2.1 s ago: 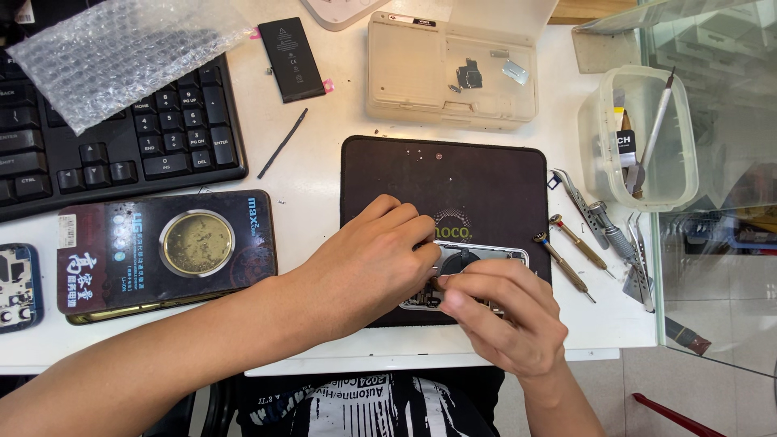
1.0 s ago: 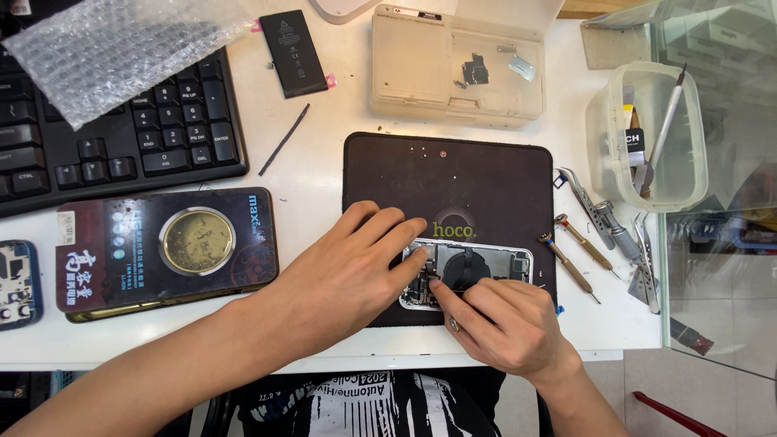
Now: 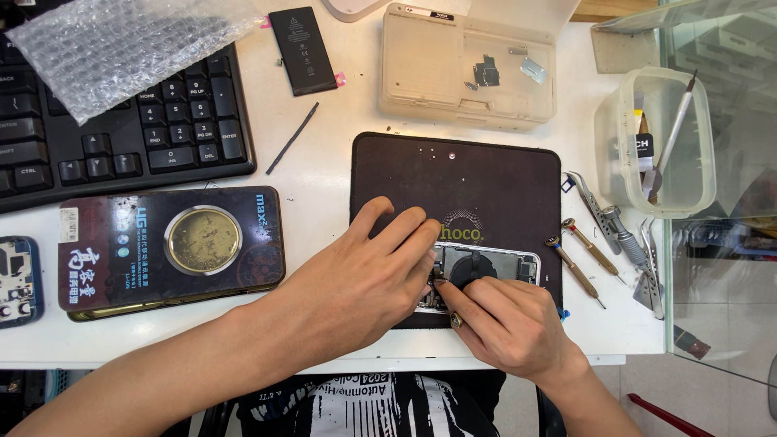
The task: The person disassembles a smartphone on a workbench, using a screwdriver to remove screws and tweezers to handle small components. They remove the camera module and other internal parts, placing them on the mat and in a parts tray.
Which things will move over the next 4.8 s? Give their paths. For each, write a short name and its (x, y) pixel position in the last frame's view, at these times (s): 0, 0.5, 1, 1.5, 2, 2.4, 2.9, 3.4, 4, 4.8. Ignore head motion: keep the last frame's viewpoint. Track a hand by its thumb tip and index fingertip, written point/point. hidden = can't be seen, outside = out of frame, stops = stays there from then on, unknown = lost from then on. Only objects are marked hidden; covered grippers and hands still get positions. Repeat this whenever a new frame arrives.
gold precision screwdriver: (458, 320) (457, 320) (460, 329) (447, 335) (474, 316) (466, 305) hidden hidden (489, 299) (509, 286)
left hand: (417, 293)/(414, 249) (407, 290)/(417, 253) (407, 291)/(419, 252) (406, 290)/(416, 252) (409, 290)/(427, 249) (418, 338)/(429, 235) (421, 326)/(432, 259) (421, 324)/(421, 262) (425, 312)/(424, 265) (415, 316)/(422, 273)
right hand: (455, 305)/(443, 281) (458, 311)/(446, 286) (459, 304)/(444, 283) (452, 310)/(448, 289) (464, 301)/(446, 271) (462, 303)/(443, 265) (474, 292)/(453, 256) (470, 284)/(449, 247) (485, 291)/(467, 249) (501, 270)/(494, 231)

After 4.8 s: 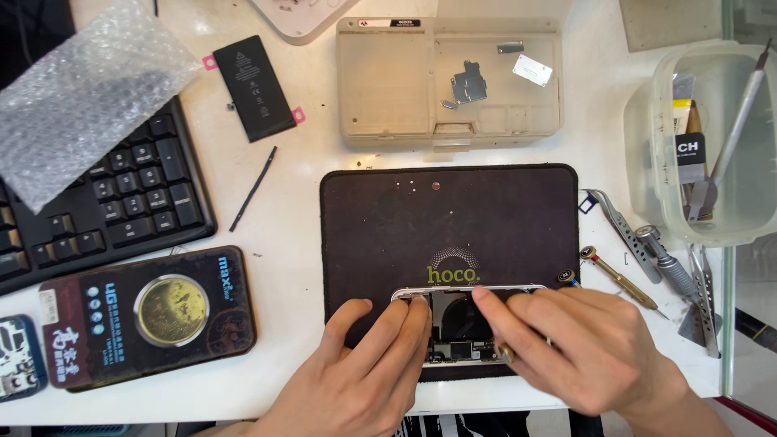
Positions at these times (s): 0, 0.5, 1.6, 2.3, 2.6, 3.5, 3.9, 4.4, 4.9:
gold precision screwdriver: (507, 352) (624, 223) (512, 88) (580, 291) (546, 331) (509, 387) outside outside (433, 411)
metal shield plate: (469, 84) (469, 84) (469, 120) (502, 326) (470, 370) (447, 431) outside (423, 393) (403, 337)
opened white smartphone: (470, 325) (463, 349) (471, 356) (465, 351) (462, 354) stops
left hand: (405, 375)/(413, 325) (423, 416)/(426, 357) (391, 401)/(429, 353) (396, 396)/(421, 347) (395, 397)/(415, 355) outside/(425, 399) outside (388, 422)/(383, 380) (370, 385)/(379, 337)
right hand: (503, 325)/(487, 287) (588, 215)/(589, 191) (475, 121)/(491, 99) (516, 317)/(520, 304) (487, 359)/(493, 350) (458, 410)/(448, 391) outside (472, 424)/(443, 408) (445, 362)/(423, 348)

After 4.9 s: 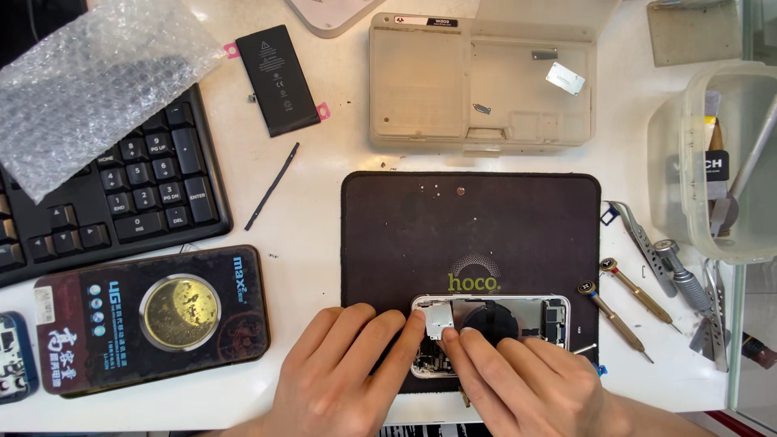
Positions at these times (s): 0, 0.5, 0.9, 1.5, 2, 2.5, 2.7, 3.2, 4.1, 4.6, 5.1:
gold precision screwdriver: (466, 397) (465, 387) (467, 386) (468, 386) (469, 386) (466, 379) (467, 383) (468, 383) (516, 352) stops
left hand: (402, 369)/(412, 319) (415, 347)/(410, 317) (415, 356)/(408, 320) (403, 357)/(396, 315) (385, 362)/(397, 320) (387, 371)/(401, 319) (387, 374)/(401, 318) (390, 374)/(404, 321) (410, 373)/(420, 322) stops
right hand: (477, 347)/(455, 332) (468, 356)/(452, 333) (458, 354)/(454, 329) (450, 347)/(452, 324) (463, 348)/(447, 325) (458, 346)/(444, 321) (462, 346)/(449, 325) (462, 353)/(446, 325) (485, 342)/(459, 313) (482, 341)/(460, 309) (490, 342)/(461, 309)

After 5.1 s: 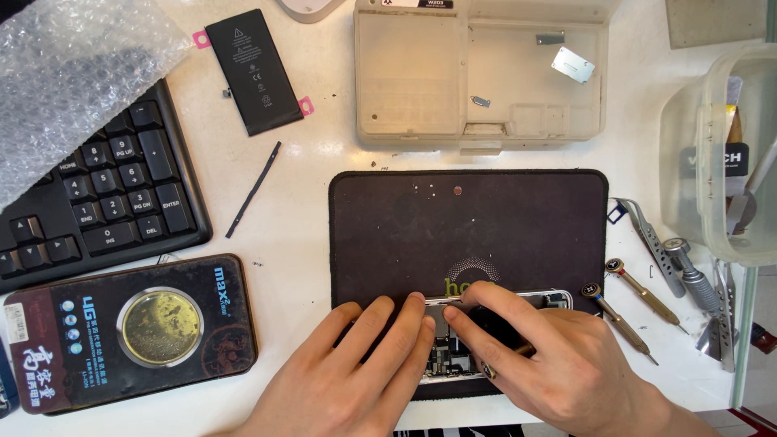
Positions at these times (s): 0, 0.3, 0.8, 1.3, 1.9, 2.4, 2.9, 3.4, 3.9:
gold precision screwdriver: (512, 357) (516, 366) (515, 369) (571, 366) (680, 379) (717, 391) outside (611, 240) (620, 255)
left hand: (409, 375)/(419, 323) (406, 380)/(418, 320) (401, 380)/(422, 322) (421, 391)/(421, 349) (418, 396)/(418, 343) (414, 397)/(432, 341) (436, 403)/(426, 351) (438, 396)/(425, 346) (454, 410)/(423, 345)
right hand: (488, 342)/(459, 310) (479, 355)/(461, 322) (479, 356)/(462, 324) (532, 346)/(509, 315) (631, 332)/(634, 310) (666, 336)/(672, 310) outside/(773, 290) (587, 255)/(602, 199) (585, 262)/(676, 185)

